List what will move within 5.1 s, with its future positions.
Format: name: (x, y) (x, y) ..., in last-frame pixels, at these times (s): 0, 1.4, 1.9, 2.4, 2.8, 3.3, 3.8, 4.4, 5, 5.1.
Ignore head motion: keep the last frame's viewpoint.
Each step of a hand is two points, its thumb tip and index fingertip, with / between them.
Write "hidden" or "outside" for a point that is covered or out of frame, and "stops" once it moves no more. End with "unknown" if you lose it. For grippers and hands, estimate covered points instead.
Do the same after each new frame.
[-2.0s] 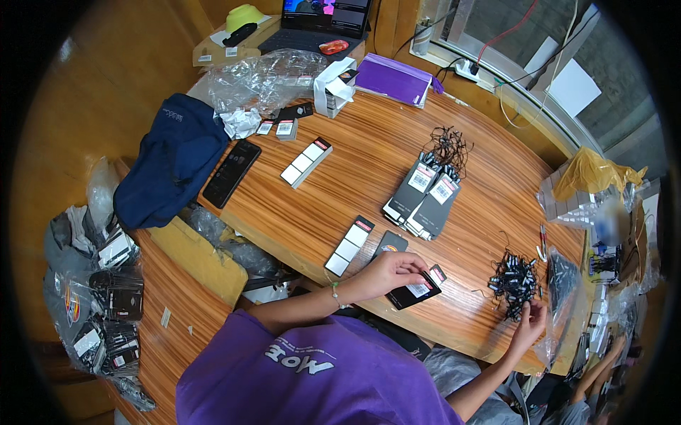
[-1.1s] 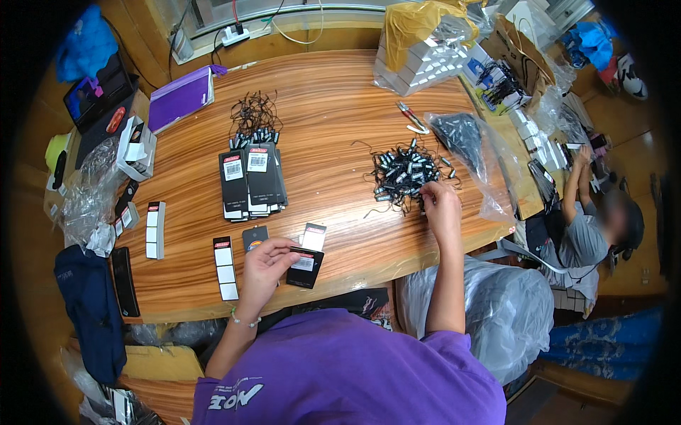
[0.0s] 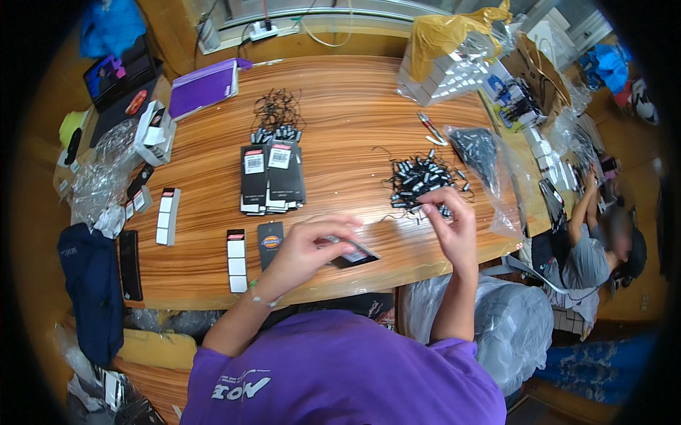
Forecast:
black hang tag set with barcode label: (352, 254) (337, 237) (332, 205) (333, 208) (333, 206) (334, 206) (336, 217) (337, 231) (351, 226) (349, 220)
black string with plastic seal: (417, 206) (355, 220) (338, 212) (339, 214) (339, 212) (339, 208) (343, 209) (368, 222) (361, 226) (344, 221)
left hand: (351, 246)/(358, 241) (332, 228)/(336, 216) (327, 212)/(324, 200) (329, 214)/(329, 204) (329, 213)/(328, 204) (330, 214)/(330, 207) (332, 228)/(333, 218) (330, 220)/(328, 217) (342, 225)/(341, 219) (336, 220)/(336, 214)
right hand: (424, 207)/(425, 202) (423, 201)/(418, 193) (341, 221)/(344, 218) (344, 220)/(347, 219) (345, 218)/(348, 217) (343, 214)/(345, 217) (343, 217)/(347, 202) (426, 182)/(418, 180) (421, 189)/(409, 189) (426, 189)/(414, 189)

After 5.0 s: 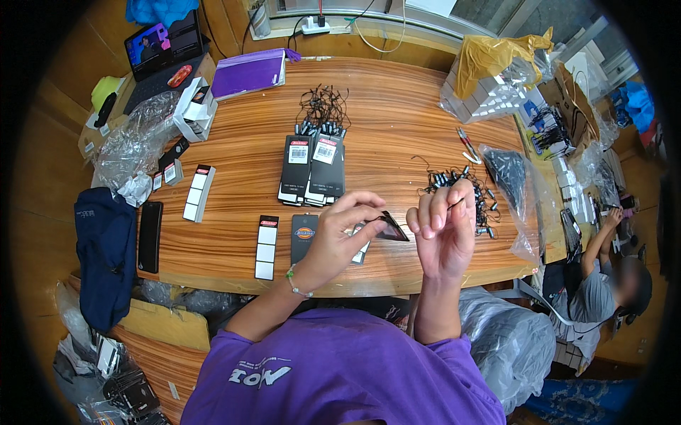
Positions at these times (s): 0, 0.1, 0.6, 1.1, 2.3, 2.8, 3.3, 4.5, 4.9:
black hang tag set with barcode label: (390, 227) (390, 222) (381, 218) (371, 226) (375, 238) (377, 246) (382, 246) (363, 229) (370, 238)
black string with plastic seal: (408, 227) (392, 221) (382, 213) (370, 212) (376, 228) (375, 237) (382, 237) (393, 189) (391, 205)
left hand: (382, 226)/(382, 220) (378, 220)/(378, 214) (365, 209)/(374, 202) (354, 202)/(360, 199) (369, 221)/(371, 220) (371, 229)/(372, 230) (372, 225)/(376, 229) (371, 226)/(356, 190) (370, 223)/(373, 209)
right hand: (467, 201)/(456, 199) (471, 202)/(460, 200) (470, 203)/(461, 201) (392, 218)/(402, 205) (377, 235)/(389, 227) (381, 243)/(390, 231) (389, 241)/(394, 227) (400, 186)/(390, 190) (416, 179)/(411, 175)

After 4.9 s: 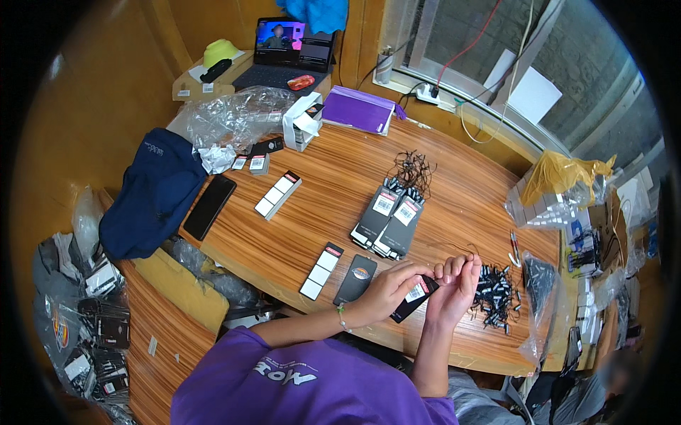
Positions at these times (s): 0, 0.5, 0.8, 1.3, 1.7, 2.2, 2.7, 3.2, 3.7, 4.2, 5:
black hang tag set with barcode label: (414, 297) (398, 315) (391, 333) (375, 249) (374, 216) stops
black string with plastic seal: (446, 276) (453, 281) (447, 298) (434, 213) (415, 171) hidden hidden hidden hidden hidden hidden
black hang tag with logo: (356, 279) (356, 279) (356, 279) (356, 279) (356, 279) (356, 279) (369, 278) (381, 292) (415, 307) (428, 305) (459, 310)
small white barcode label: hidden hidden hidden (402, 297) (402, 297) (402, 297) (409, 294) (399, 302) (398, 300) (416, 306) (455, 311)
black string with plastic seal: hidden hidden hidden hidden hidden hidden hidden hidden hidden (475, 299) (458, 292)
left hand: (422, 286)/(429, 275) (413, 301)/(423, 294) (407, 322)/(418, 317) (386, 229)/(395, 223) (379, 197)/(385, 187) (360, 279)/(367, 247) (360, 277)/(362, 255) (363, 277)/(363, 269) (389, 296)/(398, 279) (409, 300)/(413, 295) (446, 306)/(452, 300)
right hand: (473, 263)/(470, 258) (502, 255)/(502, 250) (505, 258)/(505, 251) (512, 177)/(507, 170) (448, 130)/(442, 128) (428, 253)/(432, 246) (408, 297)/(416, 287) (399, 302)/(405, 293) (408, 299)/(415, 287) (476, 296)/(478, 296) (461, 293)/(462, 289)

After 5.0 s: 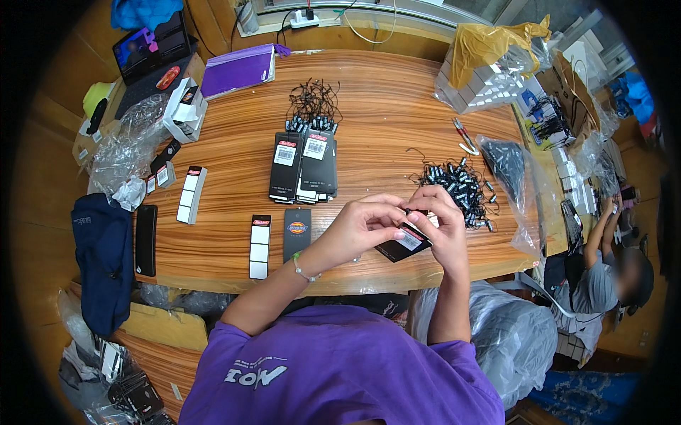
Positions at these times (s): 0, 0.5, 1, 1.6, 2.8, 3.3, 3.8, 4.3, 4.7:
black hang tag with logo: (401, 244) (397, 244) (391, 244) (370, 241) (376, 225) (372, 212) (381, 204) (364, 195) (371, 205)
small white barcode label: (410, 238) (405, 238) (398, 235) (369, 224) (379, 212) (376, 204) (379, 205) hidden hidden
black string with plastic seal: (408, 212) (406, 213) (406, 218) (388, 212) (408, 219) (387, 219) (387, 212) (385, 211) (416, 199)
left hand: (401, 233)/(405, 223) (395, 233)/(402, 224) (386, 232)/(392, 223) (361, 220)/(365, 212) (371, 213)/(372, 202) (368, 207)/(368, 194) (371, 214)/(375, 200) (364, 215)/(376, 203) (368, 223)/(382, 214)
right hand: (411, 213)/(412, 207) (408, 216)/(410, 209) (410, 216)/(415, 211) (463, 212)/(461, 206) (472, 194)/(472, 187) (392, 212)/(398, 195) (389, 211)/(399, 190) (389, 205)/(389, 190) (435, 186)/(432, 186)

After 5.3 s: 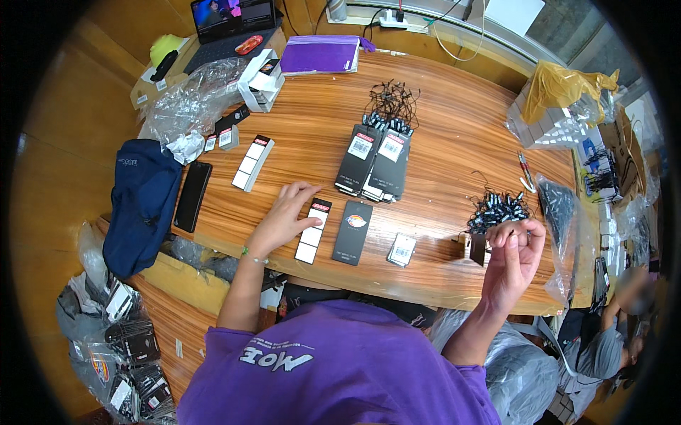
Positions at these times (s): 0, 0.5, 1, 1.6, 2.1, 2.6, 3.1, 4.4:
black hang tag with logo: (468, 246) (467, 245) (442, 236) (439, 236) (439, 242) (442, 216) (446, 219) (432, 218)
black string with plastic seal: (494, 235) (484, 236) (443, 215) (440, 214) (451, 221) (450, 231) (448, 219) (433, 211)
narrow tag with white squares: (313, 231) (319, 221) (436, 207) (430, 212) (408, 183) (436, 214) (439, 220) hidden
left hand: (321, 221)/(322, 194) (325, 209)/(327, 189) (429, 215)/(434, 200) (427, 218)/(435, 208) (429, 229)/(442, 223) (424, 220)/(433, 214) (432, 216)/(438, 203) (425, 204)/(430, 200)
right hand: (514, 234)/(525, 219) (496, 223)/(506, 213) (447, 215)/(456, 206) (445, 213)/(454, 208) (464, 212)/(461, 211) (518, 201)/(513, 197) (516, 200)/(512, 194) (448, 218)/(461, 203)

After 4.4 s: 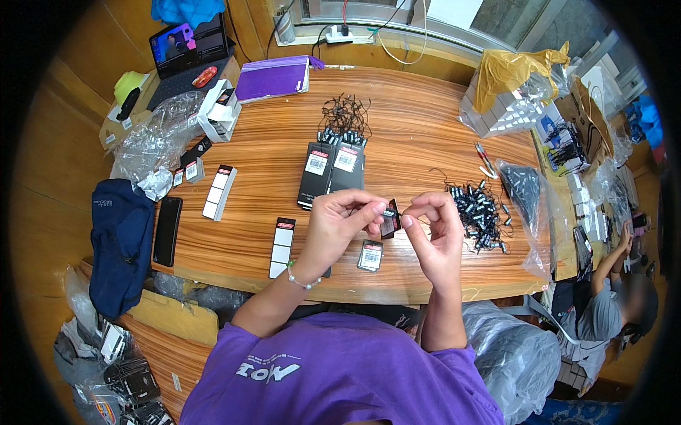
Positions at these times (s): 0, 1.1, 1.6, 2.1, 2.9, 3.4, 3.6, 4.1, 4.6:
black hang tag with logo: (389, 220) (383, 229) (380, 233) (388, 248) (373, 240) (342, 231) (332, 226) (316, 175) (318, 177)
small white barcode label: hidden hidden hidden hidden (381, 229) (348, 216) (339, 210) (318, 160) (320, 162)
black string with plastic seal: (389, 214) (393, 226) (395, 225) (395, 228) (401, 193) (388, 176) (376, 164) (329, 121) (335, 126)
narrow tag with white squares: hidden hidden hidden hidden (358, 273) (317, 258) (308, 251) hidden hidden
left hand: (380, 208)/(386, 204) (381, 224)/(389, 216) (383, 223)/(388, 215) (387, 225)/(392, 218) (382, 225)/(378, 193) (350, 211)/(356, 197) (339, 202)/(342, 187) (318, 158)/(316, 141) (318, 170)/(301, 156)
right hand: (406, 218)/(415, 201) (401, 229)/(412, 213) (401, 221)/(406, 203) (400, 223)/(401, 206) (410, 193)/(387, 201) (435, 128)/(425, 147) (424, 98)/(417, 118) (334, 68)/(332, 81) (348, 113)/(364, 121)

